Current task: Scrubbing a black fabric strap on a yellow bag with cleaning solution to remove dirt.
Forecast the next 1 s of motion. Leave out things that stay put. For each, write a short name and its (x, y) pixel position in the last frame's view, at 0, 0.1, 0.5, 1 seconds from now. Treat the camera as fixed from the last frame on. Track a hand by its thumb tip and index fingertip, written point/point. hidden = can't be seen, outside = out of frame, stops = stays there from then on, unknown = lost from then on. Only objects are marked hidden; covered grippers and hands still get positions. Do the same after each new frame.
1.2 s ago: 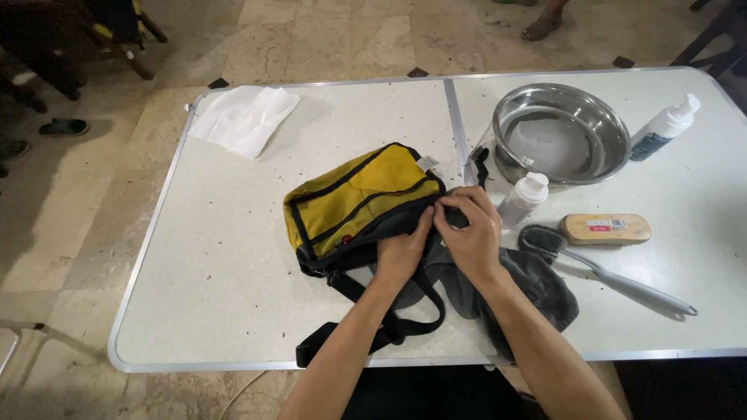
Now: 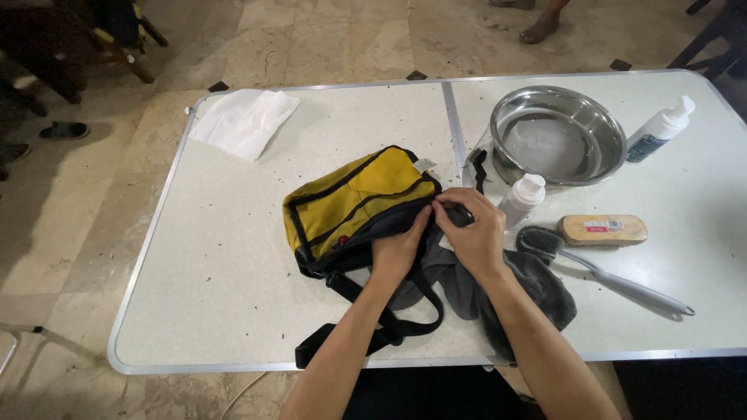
left hand: (435, 200)/(413, 198) (434, 201)/(412, 200) (431, 197)/(415, 198) (418, 197)/(403, 188)

